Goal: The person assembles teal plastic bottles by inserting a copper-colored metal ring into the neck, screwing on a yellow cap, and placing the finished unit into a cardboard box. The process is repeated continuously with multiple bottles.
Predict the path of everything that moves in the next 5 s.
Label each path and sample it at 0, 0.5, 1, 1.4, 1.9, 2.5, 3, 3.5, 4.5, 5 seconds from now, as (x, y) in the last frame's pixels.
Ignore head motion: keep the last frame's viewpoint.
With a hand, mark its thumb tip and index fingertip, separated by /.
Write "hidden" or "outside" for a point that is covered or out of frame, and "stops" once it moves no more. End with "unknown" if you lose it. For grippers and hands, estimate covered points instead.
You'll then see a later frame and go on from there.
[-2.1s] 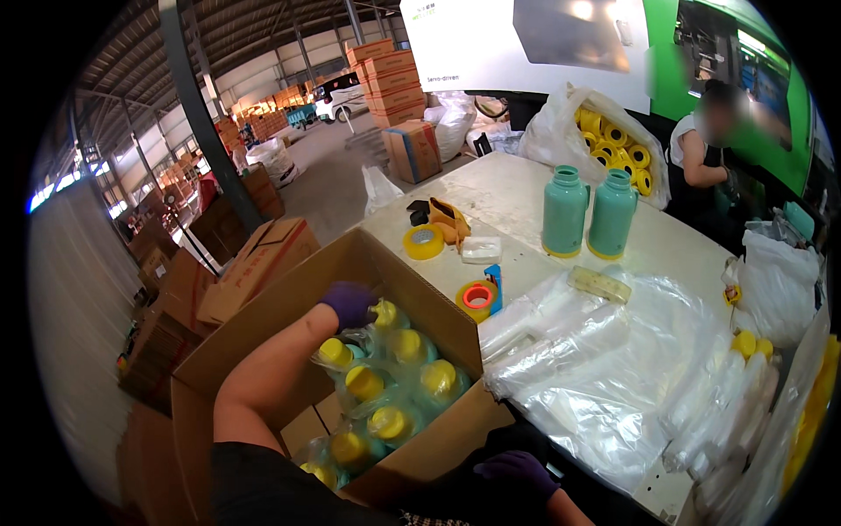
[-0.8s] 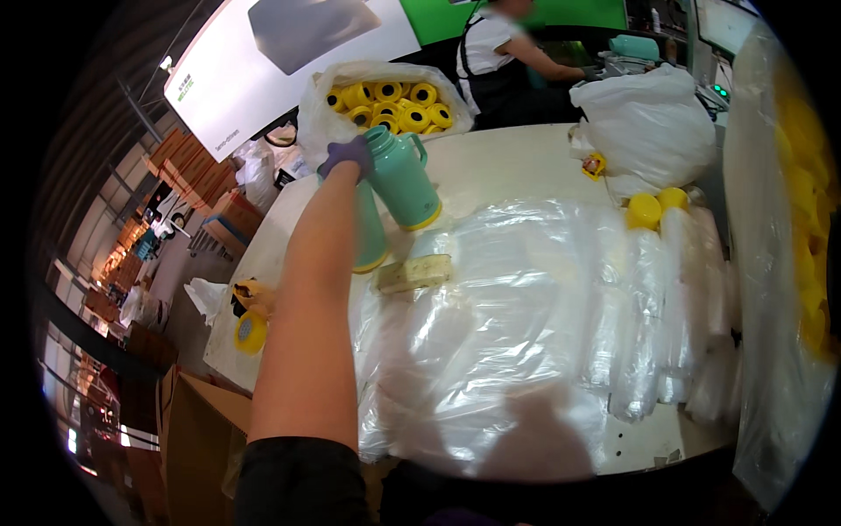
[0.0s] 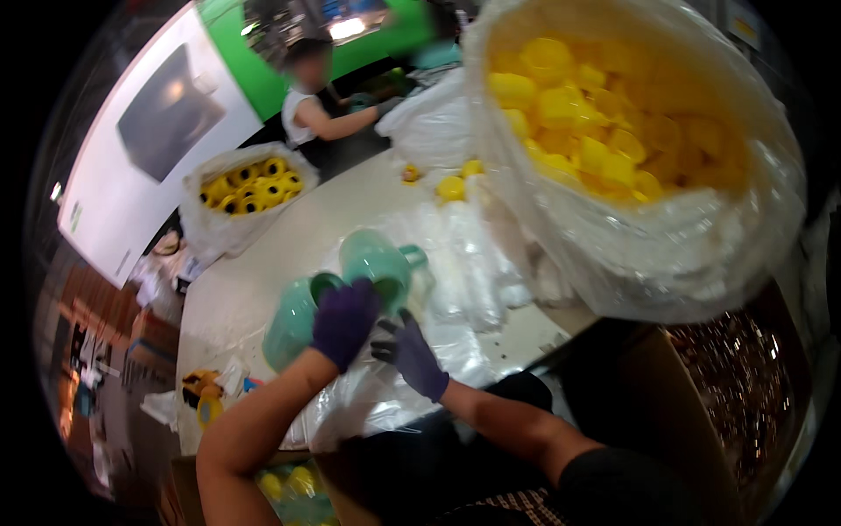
teal bottle with handle: (294, 322) (382, 462) (457, 486) (465, 455) (457, 462) (461, 490) (467, 482) (464, 474) (468, 475) (468, 479)
teal bottle with handle: (376, 267) (394, 315) stops
copper ring: hidden hidden hidden hidden hidden (427, 431) (431, 466) (433, 455) (445, 459) (447, 466)
left hand: (363, 301)/(365, 296) (330, 428)/(364, 401) (438, 406)/(439, 390) (415, 403)/(409, 392) (408, 421)/(400, 412) (397, 487)/(390, 446) (426, 467)/(414, 429) (422, 459)/(417, 428) (443, 469)/(435, 420) (443, 474)/(431, 427)
right hand: (398, 334)/(391, 316) (481, 387)/(483, 352) (673, 403)/(676, 388) (709, 300)/(713, 279) (752, 352)/(758, 345) (456, 461)/(452, 448) (462, 466)/(449, 464) (458, 448)/(448, 423) (476, 479)/(465, 446) (474, 488)/(465, 451)

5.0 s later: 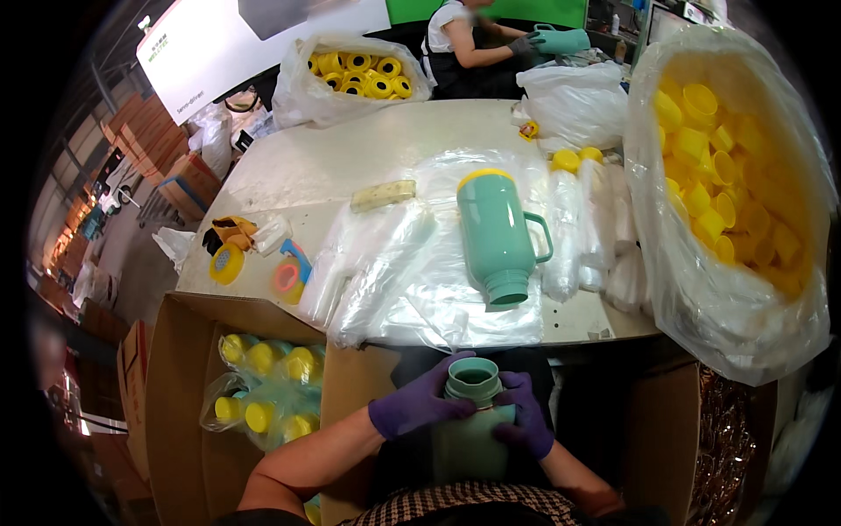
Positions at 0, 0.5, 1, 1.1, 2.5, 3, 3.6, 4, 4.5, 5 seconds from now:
teal bottle with handle: (473, 426) (472, 436) (462, 427) (464, 415) (423, 373) (402, 342) (389, 344) (499, 419) (460, 386) (483, 389)
copper ring: (474, 401) (452, 393) hidden hidden hidden (408, 392) (415, 380) hidden hidden hidden
yellow cap: hidden hidden hidden hidden hidden (698, 252) (492, 447) (480, 457) (464, 470) (467, 464)
left hand: (474, 406)/(476, 357) (454, 438)/(484, 419) (438, 403)/(439, 358) (424, 415)/(425, 374) (374, 390)/(384, 359) (387, 383)/(388, 384) (402, 406)/(391, 387) (434, 456)/(440, 440) (426, 425)/(406, 394) (432, 426)/(430, 405)
right hand: (488, 434)/(496, 393) (474, 418)/(480, 350) (714, 215)/(740, 205) (700, 237)/(717, 230) (735, 256)/(757, 245) (702, 252)/(709, 231) (505, 429)/(502, 415) (482, 328)/(476, 296) (471, 306)/(465, 295) (481, 271)/(480, 273)

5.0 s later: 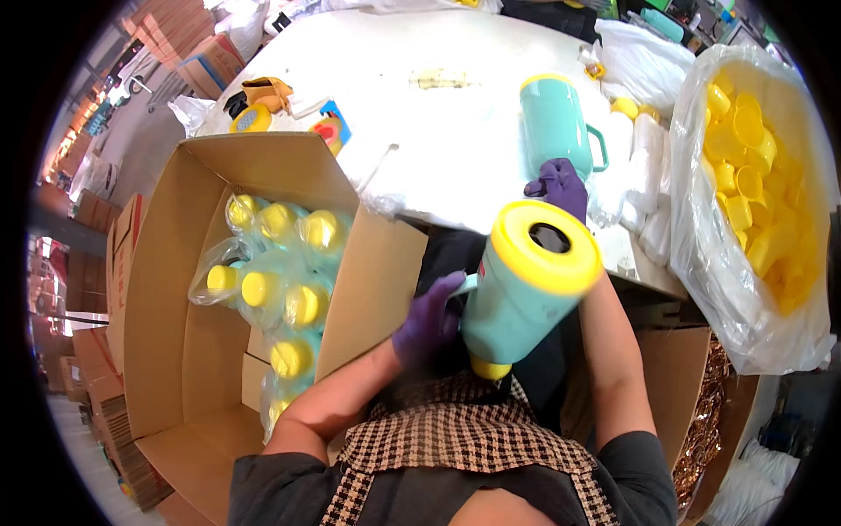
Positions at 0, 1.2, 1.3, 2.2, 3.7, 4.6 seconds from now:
teal bottle with handle: (526, 287) (561, 325) (558, 335) (224, 357) hidden (259, 335)
teal bottle with handle: (555, 128) (555, 128) (555, 128) (555, 128) (522, 313) (498, 320)
yellow cap: (490, 366) hidden hidden hidden hidden (250, 337)
clear plastic bag: hidden (583, 284) (605, 274) (224, 347) hidden (242, 344)
left hand: (460, 316)/(469, 290) (494, 337)/(502, 319) (483, 354)/(494, 331) (220, 357)/(211, 344) (589, 277)/(585, 257) (513, 263)/(524, 242)
right hand: (548, 172)/(545, 173) (584, 286)/(587, 273) (585, 317)/(589, 306) (591, 259)/(620, 239) (696, 352)/(710, 343) (695, 306)/(695, 302)

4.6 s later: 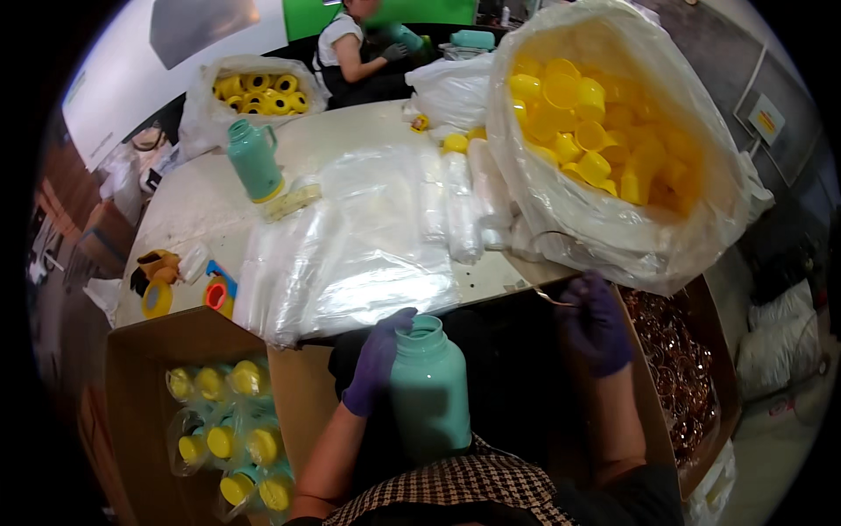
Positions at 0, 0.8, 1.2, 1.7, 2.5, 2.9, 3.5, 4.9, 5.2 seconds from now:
teal bottle with handle: (428, 389) (433, 391) (428, 391) (430, 400) (456, 381) (447, 375) (447, 383) (420, 403) (419, 403)
copper ring: (557, 270) (425, 356) (425, 362) (431, 374) (447, 344) (436, 346) (445, 355) (419, 384) (416, 387)
left hand: (409, 340)/(412, 318) (414, 360)/(404, 324) (416, 362)/(408, 331) (409, 367)/(406, 347) (428, 349)/(420, 328) (417, 353)/(412, 330) (423, 360)/(419, 336) (391, 361)/(402, 359) (393, 364)/(402, 359)
right hand: (584, 289)/(583, 286) (462, 373)/(452, 360) (456, 370)/(453, 350) (458, 379)/(457, 355) (480, 345)/(467, 323) (451, 358)/(451, 330) (477, 363)/(466, 342) (432, 368)/(429, 363) (435, 358)/(436, 361)

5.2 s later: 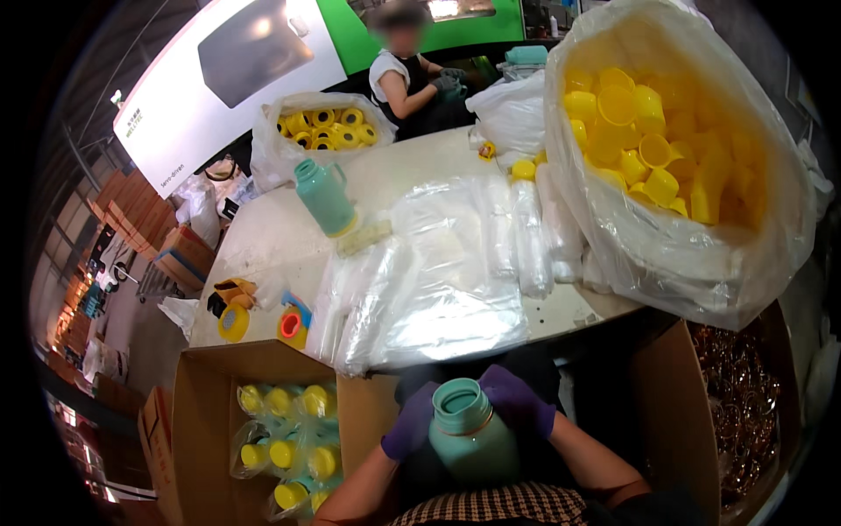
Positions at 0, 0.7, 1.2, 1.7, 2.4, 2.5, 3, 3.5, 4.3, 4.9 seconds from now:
teal bottle with handle: (472, 434) (447, 438) (453, 441) (483, 413) (483, 423) (484, 423) (480, 421) (481, 421) (481, 420) (427, 432)
copper ring: (464, 421) (423, 424) (436, 440) (480, 386) (481, 373) (478, 374) (475, 382) (480, 395) (478, 394) hidden
left hand: (443, 399)/(454, 394) (429, 404)/(441, 387) (452, 385)/(470, 382) (451, 351)/(472, 345) (455, 387)/(457, 375) (452, 385)/(458, 373) (447, 374)/(454, 372) (464, 424)/(457, 389) (471, 417)/(456, 389) (383, 429)/(384, 400)
right hand: (483, 394)/(484, 397) (449, 402)/(443, 389) (678, 175)/(685, 145) (531, 337)/(517, 310) (502, 373)/(497, 362) (499, 373)/(498, 361) (496, 375)/(492, 366) (500, 426)/(499, 386) (481, 438)/(481, 396) (698, 194)/(739, 170)

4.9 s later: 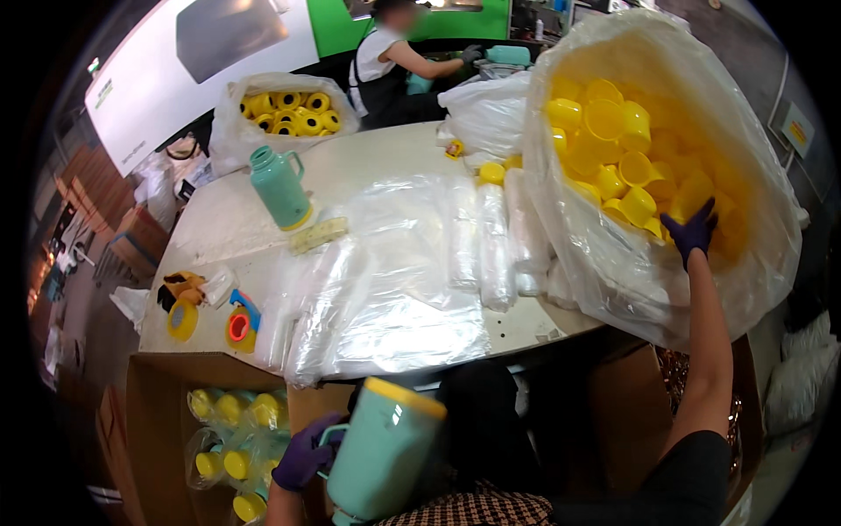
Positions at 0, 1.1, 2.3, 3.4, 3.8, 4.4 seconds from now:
teal bottle with handle: (382, 450) (491, 436) (452, 415) outside hidden hidden
left hand: (337, 448)/(336, 416) (439, 483)/(448, 467) (399, 451)/(397, 406) outside (244, 267)/(231, 225) (237, 174)/(239, 159)
right hand: (668, 214)/(714, 195) (421, 358)/(428, 350) (519, 457)/(505, 446) (378, 495)/(353, 495) (361, 413)/(351, 411) (361, 353)/(354, 351)

